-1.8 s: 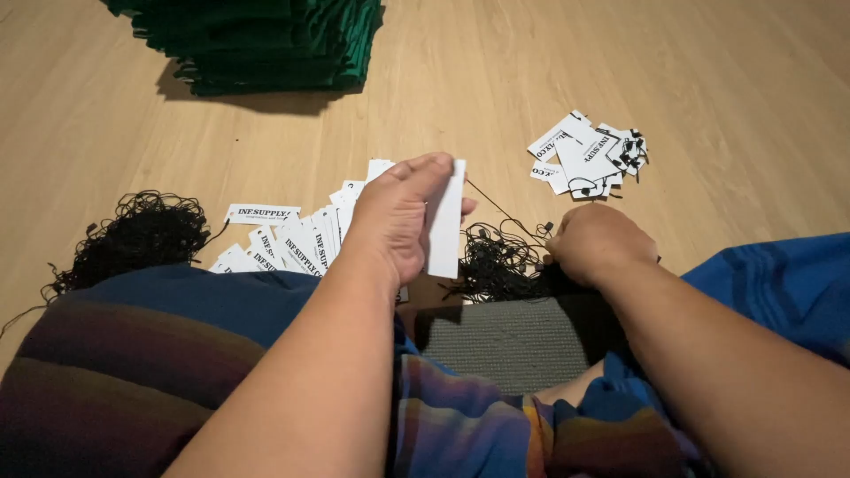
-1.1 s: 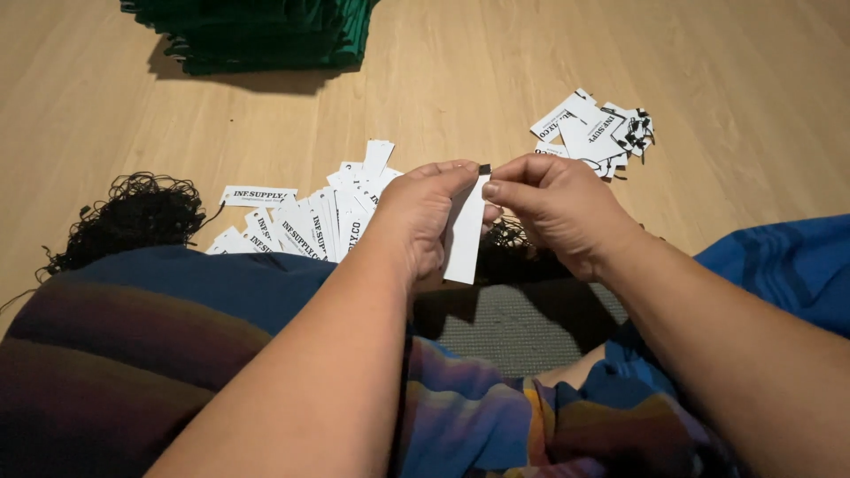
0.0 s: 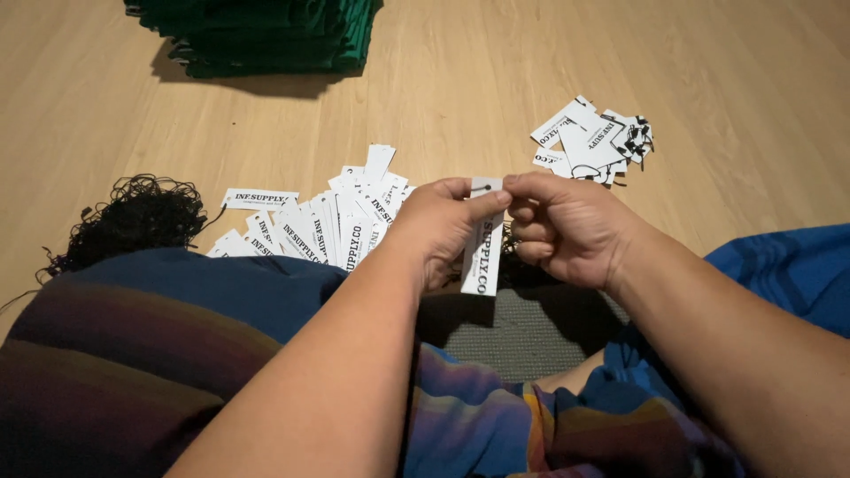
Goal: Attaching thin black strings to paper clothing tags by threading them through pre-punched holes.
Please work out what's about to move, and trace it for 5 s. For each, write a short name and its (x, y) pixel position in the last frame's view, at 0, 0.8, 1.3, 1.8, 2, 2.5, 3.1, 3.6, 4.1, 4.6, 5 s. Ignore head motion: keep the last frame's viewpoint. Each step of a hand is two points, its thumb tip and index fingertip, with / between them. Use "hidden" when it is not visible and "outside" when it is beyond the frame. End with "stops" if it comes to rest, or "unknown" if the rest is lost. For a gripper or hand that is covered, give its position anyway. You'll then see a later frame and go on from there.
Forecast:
white paper clothing tag: (483, 236) (475, 243) (479, 234) (482, 225) (484, 221) (485, 219) (477, 215) (474, 199) (525, 193) (485, 213) (493, 216)
thin black string: (489, 189) (490, 180) (491, 175) (493, 170) (498, 167) (499, 171) (486, 169) (481, 198) (520, 191) (488, 208) (503, 209)
left hand: (523, 201)/(500, 195) (514, 172)/(502, 206) (516, 179)/(497, 204) (516, 170)/(497, 195) (529, 179)/(499, 190) (518, 188)/(497, 187) (502, 190)/(500, 185) (462, 210)/(462, 203) (509, 200)/(517, 199) (483, 220)/(477, 207) (523, 229)/(494, 217)
right hand: (499, 182)/(517, 193) (491, 196)/(501, 203) (499, 191)/(522, 197) (497, 178)/(528, 195) (496, 179)/(521, 192) (504, 175)/(517, 188) (502, 185)/(505, 191) (509, 198)/(505, 189) (527, 194)/(524, 190) (504, 207)/(495, 200) (506, 199)/(511, 195)

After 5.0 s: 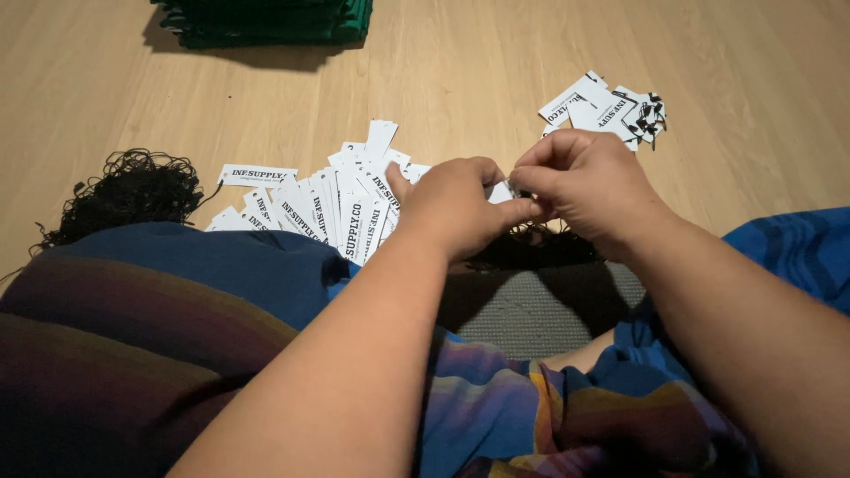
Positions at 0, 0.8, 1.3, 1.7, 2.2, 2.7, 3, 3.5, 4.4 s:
white paper clothing tag: (499, 194) (478, 188) (472, 210) (476, 206) (469, 203) (481, 195) (558, 128) (588, 134) (588, 134)
thin black string: (510, 187) (496, 174) (488, 167) (478, 160) (461, 156) (474, 157) (575, 95) hidden hidden
left hand: (531, 207)/(500, 195) (492, 167)/(481, 185) (480, 163)/(473, 174) (479, 179)/(470, 184) (451, 180)/(450, 185) (440, 159)/(434, 177) (382, 165)/(363, 161) (386, 222)/(338, 200) (378, 208)/(373, 214)
right hand: (513, 177)/(519, 172) (495, 188)/(497, 181) (476, 225)/(484, 232) (484, 220)/(490, 225) (487, 219)/(491, 223) (498, 211)/(505, 218) (553, 156)/(556, 160) (529, 234)/(527, 225) (511, 205)/(509, 219)

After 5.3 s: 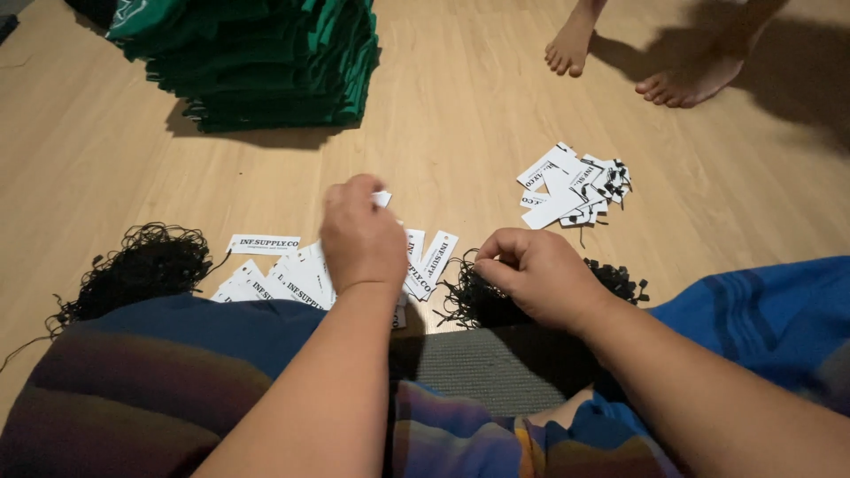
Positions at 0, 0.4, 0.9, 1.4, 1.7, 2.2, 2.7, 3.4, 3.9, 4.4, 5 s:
white paper clothing tag: hidden (429, 339) (420, 337) (427, 332) (431, 328) (440, 322) (463, 247) (459, 268) (468, 274) (475, 282) (481, 296)
white paper clothing tag: hidden hidden hidden hidden hidden hidden (473, 229) (495, 272) stops
thin black string: (471, 263) (494, 261) (482, 231) (464, 244) (478, 252) (468, 256) (478, 244) (492, 227) (487, 232) (483, 235) (500, 248)
left hand: (371, 211)/(378, 193) (502, 249)/(496, 271) (443, 236)/(442, 252) (476, 255)/(468, 275) (486, 268)/(481, 280) (432, 200)/(454, 231) (456, 230)/(451, 222) (469, 250)/(467, 233) (488, 228)/(489, 246) (490, 247)/(491, 259) (480, 278)/(489, 284)
right hand: (483, 265)/(480, 267) (489, 250)/(479, 248) (526, 238)/(523, 240) (476, 259)/(464, 257) (497, 258)/(490, 259) (471, 274)/(471, 274) (481, 250)/(484, 248) (493, 227)/(494, 226) (486, 232)/(489, 234) (492, 232)/(488, 236) (504, 218)/(500, 224)

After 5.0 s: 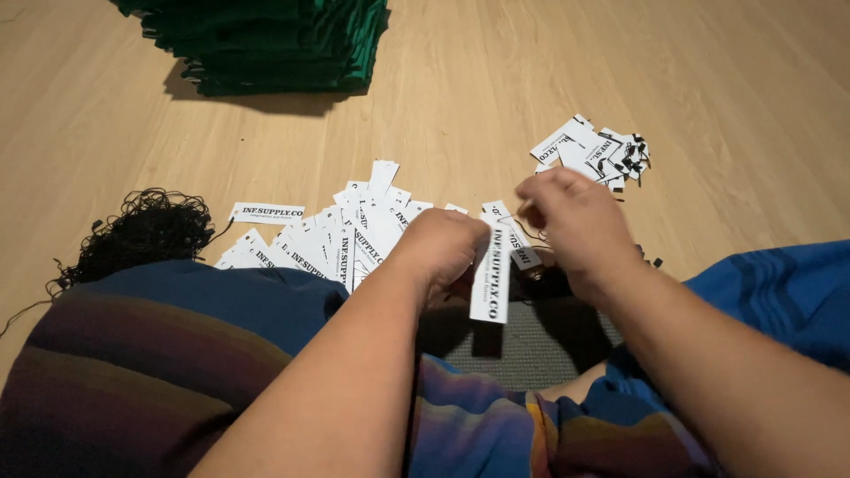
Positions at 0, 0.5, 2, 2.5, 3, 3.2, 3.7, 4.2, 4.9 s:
white paper clothing tag: (491, 268) (460, 255) (471, 249) (467, 262) (465, 264) (466, 258) (474, 275) (470, 263) (469, 252)
thin black string: (513, 219) (478, 224) (489, 206) (491, 216) (481, 219) (481, 216) stops
left hand: (491, 250)/(500, 257) (457, 232)/(462, 229) (473, 208)/(474, 205) (494, 212)/(493, 218) (471, 222)/(481, 215) (475, 220)/(487, 209) (504, 215)/(503, 217) (488, 216)/(483, 211) (499, 208)/(496, 210)
right hand: (519, 187)/(515, 194) (491, 240)/(486, 239) (494, 216)/(506, 221) (493, 218)/(493, 223) (497, 230)/(496, 231) (498, 227)/(493, 231) (489, 223)/(485, 225) (496, 227)/(500, 233) (491, 216)/(494, 221)

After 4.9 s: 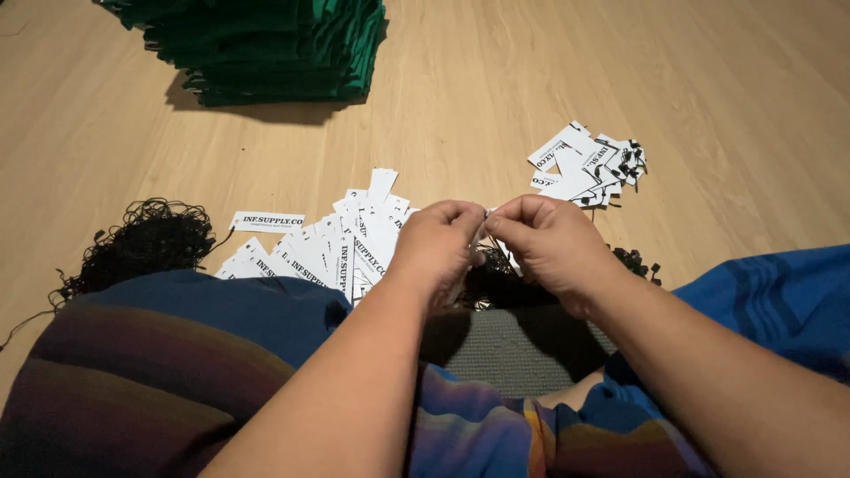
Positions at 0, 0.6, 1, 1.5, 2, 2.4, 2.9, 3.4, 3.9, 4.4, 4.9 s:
white paper clothing tag: (467, 259) (462, 267) (461, 262) (459, 270) (456, 255) (453, 243) (568, 168) stops
white paper clothing tag: (506, 246) (506, 246) (506, 246) (506, 246) (506, 246) (506, 246) (506, 246) (516, 244) (480, 225) (413, 211) (445, 224)
thin black string: (483, 219) (479, 227) (479, 219) (478, 223) (451, 206) (429, 193) hidden hidden hidden hidden hidden
thin black string: hidden hidden hidden hidden hidden hidden hidden hidden hidden (456, 247) (492, 211)
left hand: (496, 215)/(493, 218) (468, 217)/(472, 225) (475, 212)/(477, 215) (471, 213)/(479, 227) (481, 243)/(483, 240) (430, 197)/(442, 195) (369, 267)/(348, 255) (403, 255)/(386, 240) (475, 230)/(439, 179) (426, 220)/(416, 204) (486, 220)/(474, 212)
right hand: (488, 224)/(491, 228) (489, 235)/(490, 239) (487, 228)/(491, 231) (486, 235)/(484, 234) (487, 234)/(486, 237) (479, 271)/(481, 278) (530, 265)/(536, 250) (527, 264)/(544, 248) (508, 237)/(520, 244) (467, 240)/(469, 236) (493, 215)/(498, 213)

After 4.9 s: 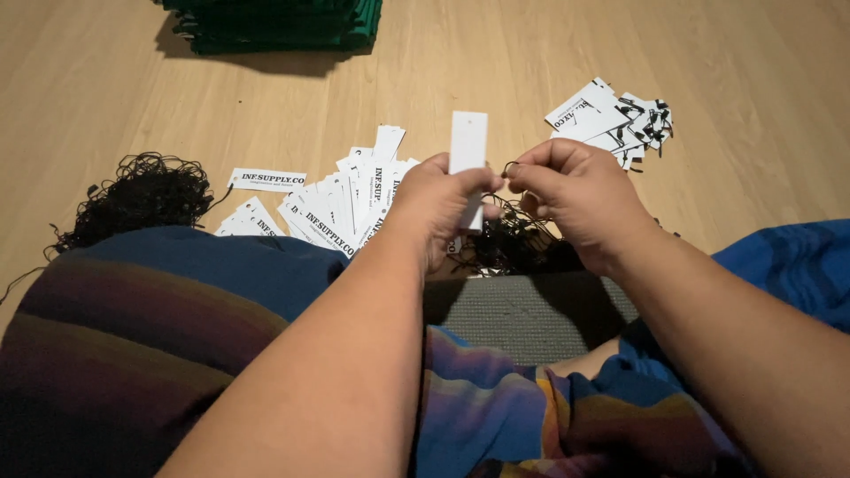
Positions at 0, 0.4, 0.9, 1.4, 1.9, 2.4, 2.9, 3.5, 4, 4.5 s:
white paper clothing tag: (467, 169) (476, 174) (398, 174) (484, 179) (494, 194) (495, 178) (497, 179) (503, 187) (500, 185) (498, 180)
thin black string: (507, 170) (502, 194) (495, 159) (543, 137) (532, 141) (523, 157) stops
left hand: (501, 180)/(488, 171) (511, 192)/(494, 181) (404, 218)/(408, 207) (489, 175)/(502, 175) (513, 190)/(507, 182) (497, 190)/(502, 170) (496, 190)/(504, 169) (499, 201)/(509, 179) (497, 202)/(507, 177) (493, 197)/(502, 172)
right hand: (508, 173)/(513, 172) (493, 190)/(500, 191) (566, 120)/(562, 139) (550, 131)/(548, 101) (536, 137)/(543, 141) (536, 157)/(536, 165) (532, 155)/(534, 163) (536, 148)/(538, 156) (537, 152)/(537, 159) (535, 156)/(536, 163)

